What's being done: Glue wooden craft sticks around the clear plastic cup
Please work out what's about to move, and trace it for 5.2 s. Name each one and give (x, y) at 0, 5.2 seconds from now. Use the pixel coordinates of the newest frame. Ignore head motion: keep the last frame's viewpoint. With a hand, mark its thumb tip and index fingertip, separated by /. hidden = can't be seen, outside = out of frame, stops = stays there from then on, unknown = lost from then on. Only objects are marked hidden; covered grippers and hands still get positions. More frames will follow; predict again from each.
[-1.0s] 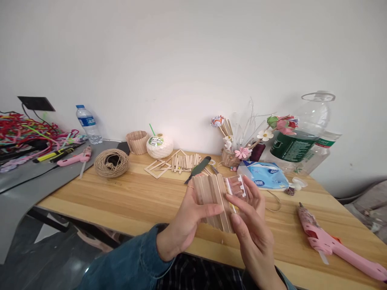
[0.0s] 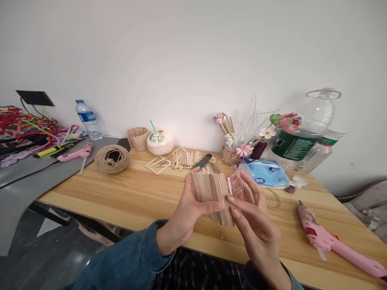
clear plastic cup with glued craft sticks: (218, 196) (255, 192)
pink hot glue gun: (320, 236) (326, 266)
left hand: (226, 203)/(202, 170) (255, 187)/(250, 182)
right hand: (233, 209)/(228, 199) (322, 256)/(295, 225)

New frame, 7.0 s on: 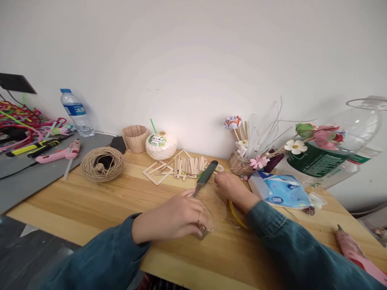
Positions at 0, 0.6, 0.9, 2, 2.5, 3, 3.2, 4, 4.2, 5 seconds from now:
wooden craft stick: hidden (246, 222) (240, 253) (210, 247) (208, 244) (208, 239) (208, 238) (209, 236) (208, 236) (212, 233)
left hand: (205, 235)/(205, 234) (207, 239)/(206, 230) (206, 238)/(205, 230) (204, 234)/(206, 227) (205, 232)/(206, 229) (206, 233)/(207, 230) (206, 233)/(207, 228) (206, 233)/(204, 230) (207, 233)/(204, 231) (214, 243)/(207, 229)
right hand: (211, 185)/(213, 178) (245, 215)/(243, 216) (238, 252)/(237, 250) (225, 247)/(219, 248) (222, 244)/(214, 244) (220, 241)/(212, 241) (219, 238)/(212, 238) (216, 231)/(214, 228) (216, 232)/(214, 230) (214, 233)/(213, 225)

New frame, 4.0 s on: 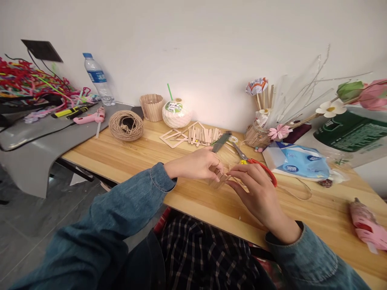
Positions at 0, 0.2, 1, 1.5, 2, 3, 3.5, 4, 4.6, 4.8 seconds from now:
clear plastic cup with glued craft sticks: (221, 172) (223, 172) (226, 172) (227, 172) (227, 170) (245, 174) (243, 181) (254, 187) (251, 184) (248, 184)
wooden craft stick: (222, 182) (221, 182) (225, 181) hidden hidden (235, 193) (232, 205) hidden hidden hidden
left hand: (219, 181)/(217, 180) (220, 181)/(217, 180) (226, 189)/(220, 179) (227, 183)/(215, 181) (228, 184)/(215, 182) (233, 196)/(229, 189) (240, 217)/(243, 207) unknown
right hand: (229, 180)/(228, 176) (229, 180)/(228, 177) (227, 182)/(227, 175) (221, 182)/(226, 178) (220, 180)/(226, 181) (236, 204)/(270, 156) (244, 201)/(275, 167) (254, 208)/(294, 182) (245, 206)/(283, 180) (242, 204)/(284, 179)

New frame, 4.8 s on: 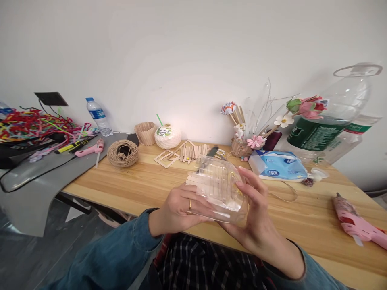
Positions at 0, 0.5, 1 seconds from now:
clear plastic cup with glued craft sticks: (219, 192) (213, 197) (216, 197)
left hand: (217, 221)/(218, 218) (202, 207)/(205, 203) (197, 180)/(200, 172)
right hand: (221, 211)/(236, 183) (225, 213)/(245, 172) (234, 217)/(233, 190)

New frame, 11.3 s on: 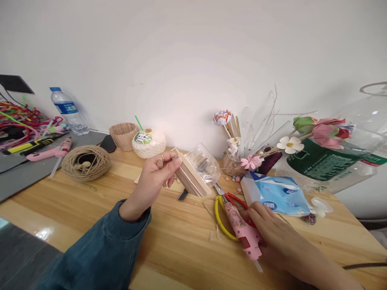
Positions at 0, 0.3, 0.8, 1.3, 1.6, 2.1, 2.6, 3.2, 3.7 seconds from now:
clear plastic cup with glued craft sticks: (197, 171) (199, 171) (208, 178) (212, 186) (215, 195) (186, 233) (187, 231) (185, 230) (186, 228)
wooden craft stick: hidden hidden (201, 218) (212, 241) (219, 257) (232, 286) (193, 279) (179, 266) (180, 257)
left hand: (181, 160)/(180, 166) (187, 160)/(182, 167) (190, 170)/(183, 184) (191, 186)/(185, 203) (188, 193)/(185, 208) (177, 238)/(183, 245) (174, 257)/(191, 226) (178, 246)/(181, 250) (181, 244)/(182, 246)
right hand: (257, 241)/(244, 226) (265, 230)/(257, 213) (193, 239)/(198, 224) (180, 233)/(186, 225) (187, 236)/(181, 247) outside (212, 284)/(198, 282) (198, 266)/(184, 266) (196, 254)/(188, 259)

